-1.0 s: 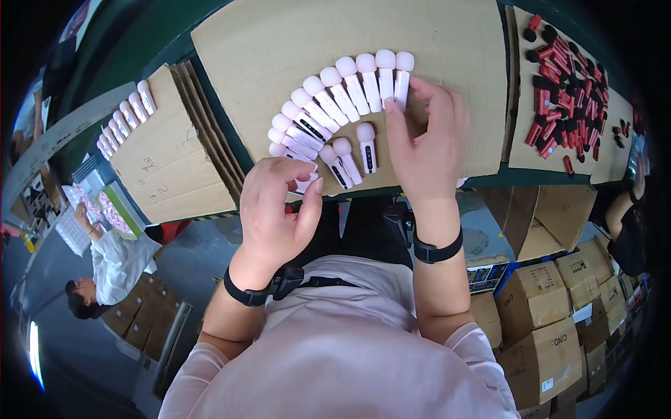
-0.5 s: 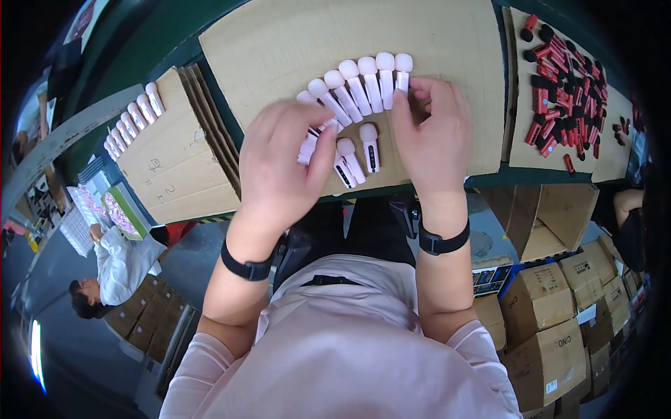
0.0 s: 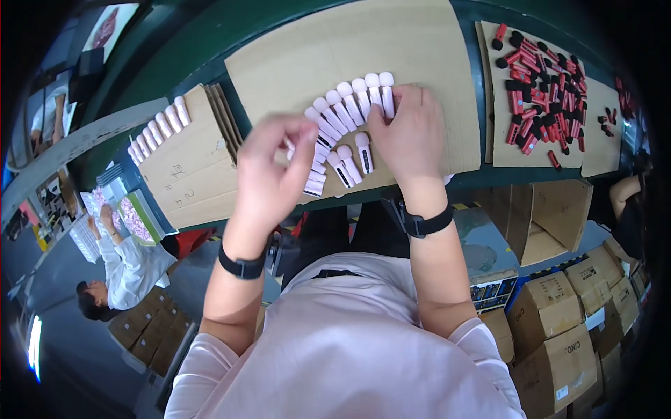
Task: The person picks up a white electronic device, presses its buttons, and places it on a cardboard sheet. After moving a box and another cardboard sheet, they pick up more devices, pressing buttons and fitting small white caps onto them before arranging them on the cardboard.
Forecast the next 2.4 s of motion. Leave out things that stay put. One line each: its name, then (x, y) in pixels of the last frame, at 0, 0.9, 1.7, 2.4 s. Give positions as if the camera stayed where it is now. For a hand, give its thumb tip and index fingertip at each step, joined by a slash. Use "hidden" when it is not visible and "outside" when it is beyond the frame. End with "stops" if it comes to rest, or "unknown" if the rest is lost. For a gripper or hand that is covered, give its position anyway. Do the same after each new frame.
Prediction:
pair of white wand-shaped devices: (382, 95) (187, 281) (116, 305) (108, 318)
left hand: (310, 136)/(307, 129) (179, 284)/(167, 250) (124, 309)/(104, 289) (119, 322)/(98, 308)
right hand: (384, 107)/(399, 95) (217, 275)/(179, 268) (132, 302)/(110, 297) (126, 317)/(100, 309)

